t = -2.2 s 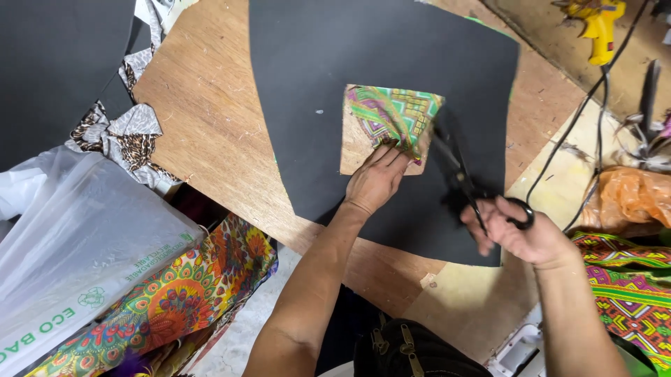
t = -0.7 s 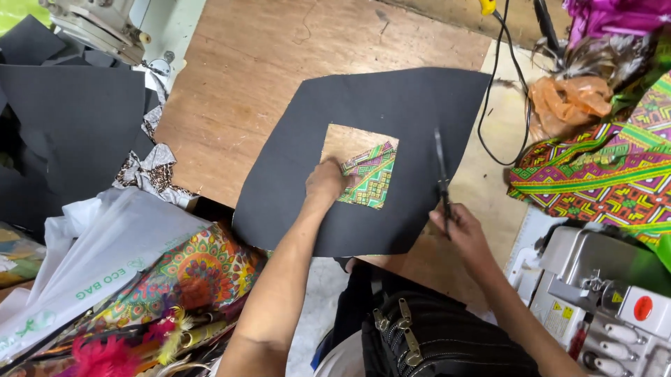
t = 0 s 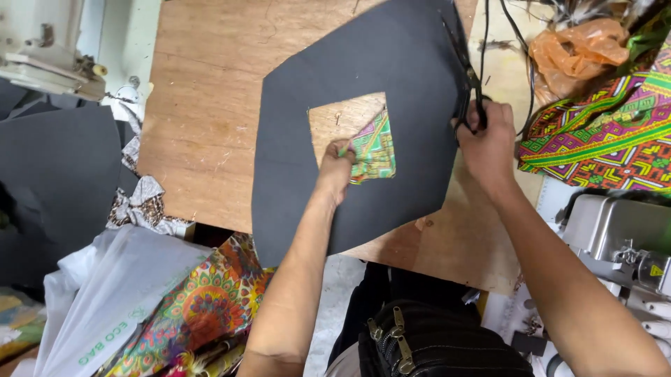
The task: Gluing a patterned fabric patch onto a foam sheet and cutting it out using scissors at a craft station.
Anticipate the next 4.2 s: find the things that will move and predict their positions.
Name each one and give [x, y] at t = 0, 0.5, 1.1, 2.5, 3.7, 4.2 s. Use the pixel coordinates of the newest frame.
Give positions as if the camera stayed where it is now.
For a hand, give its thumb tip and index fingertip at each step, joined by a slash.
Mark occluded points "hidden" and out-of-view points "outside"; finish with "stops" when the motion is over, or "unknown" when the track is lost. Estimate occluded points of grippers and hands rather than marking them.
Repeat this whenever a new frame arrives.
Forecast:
black scissors: [470, 78] [405, 224] [397, 223] [389, 214] [395, 202] [394, 195]
black foam sheet faced with patterned fabric: [404, 134] [399, 129] [393, 124] stops
left hand: [354, 152]/[352, 144] [369, 164]/[375, 156] [379, 161]/[379, 164] [381, 164]/[377, 171] stops
right hand: [457, 122]/[475, 115] [418, 252]/[416, 257] [416, 245]/[403, 251] [382, 238]/[385, 249] [393, 224]/[392, 232] [392, 216]/[395, 225]

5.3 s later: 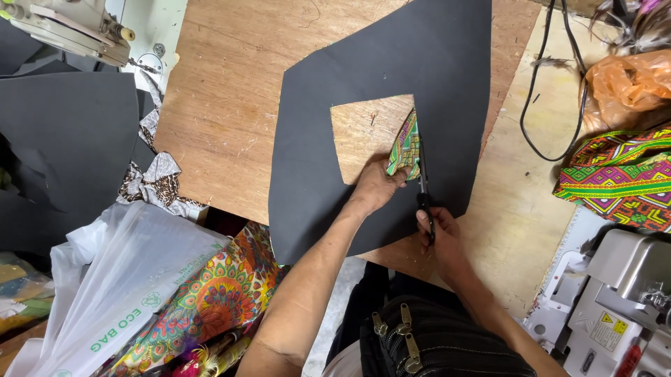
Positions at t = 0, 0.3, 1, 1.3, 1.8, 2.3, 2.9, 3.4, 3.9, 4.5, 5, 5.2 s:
black scissors: [424, 183] [425, 170] [422, 156] [422, 144] [423, 135] [421, 131] [491, 197] [556, 234] stops
black foam sheet faced with patterned fabric: [432, 134] [432, 134] [432, 134] [432, 134] [432, 134] [432, 134] [432, 134] [436, 142] [423, 174] [385, 99] [379, 105] [378, 32]
small patterned fabric scrap: [406, 148] [406, 149] [408, 148] [409, 150] [411, 150] [409, 151] [408, 162] [361, 252] [377, 237] [281, 159] [279, 139] [220, 84]
left hand: [415, 174]/[408, 179] [415, 174]/[408, 179] [415, 175]/[409, 179] [415, 176]/[409, 180] [415, 175]/[408, 180] [413, 175]/[408, 178] [398, 181]/[400, 173] [347, 264]/[355, 255] [372, 280]/[375, 238] [286, 159]/[279, 162] [301, 152]/[287, 144] [236, 93]/[234, 95]
right hand: [418, 210]/[422, 219] [422, 195]/[423, 204] [419, 177]/[423, 186] [424, 167]/[426, 177] [426, 157]/[423, 168] [422, 153]/[423, 163] [487, 230]/[507, 222] [473, 211]/[497, 205] [474, 241]/[456, 236] [530, 180]/[585, 138] [467, 205]/[467, 200] [480, 172]/[479, 168]

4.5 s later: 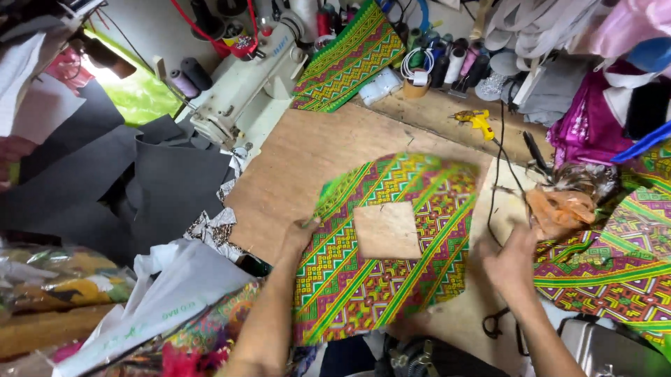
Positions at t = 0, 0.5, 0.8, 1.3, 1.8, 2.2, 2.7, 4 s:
black foam sheet faced with patterned fabric: [390, 194] [384, 195] [387, 148] [321, 133] [345, 121] [364, 89] [365, 91] [354, 85]
small patterned fabric scrap: [312, 220] [313, 208] [291, 164] [245, 107] [289, 114] [293, 155] [303, 167] [302, 167]
left hand: [317, 219]/[310, 224] [327, 219]/[317, 214] [301, 169]/[295, 172] [274, 132]/[271, 118] [291, 102]/[300, 93] [285, 162]/[290, 140] [291, 173]/[297, 158] [288, 173]/[295, 160]
right hand: [479, 244]/[510, 222] [445, 272]/[446, 271] [450, 241]/[450, 240] [412, 216]/[430, 176] [378, 120]/[384, 116] [363, 23]/[373, 2] [340, 95]/[375, 76] [350, 76]/[357, 63]

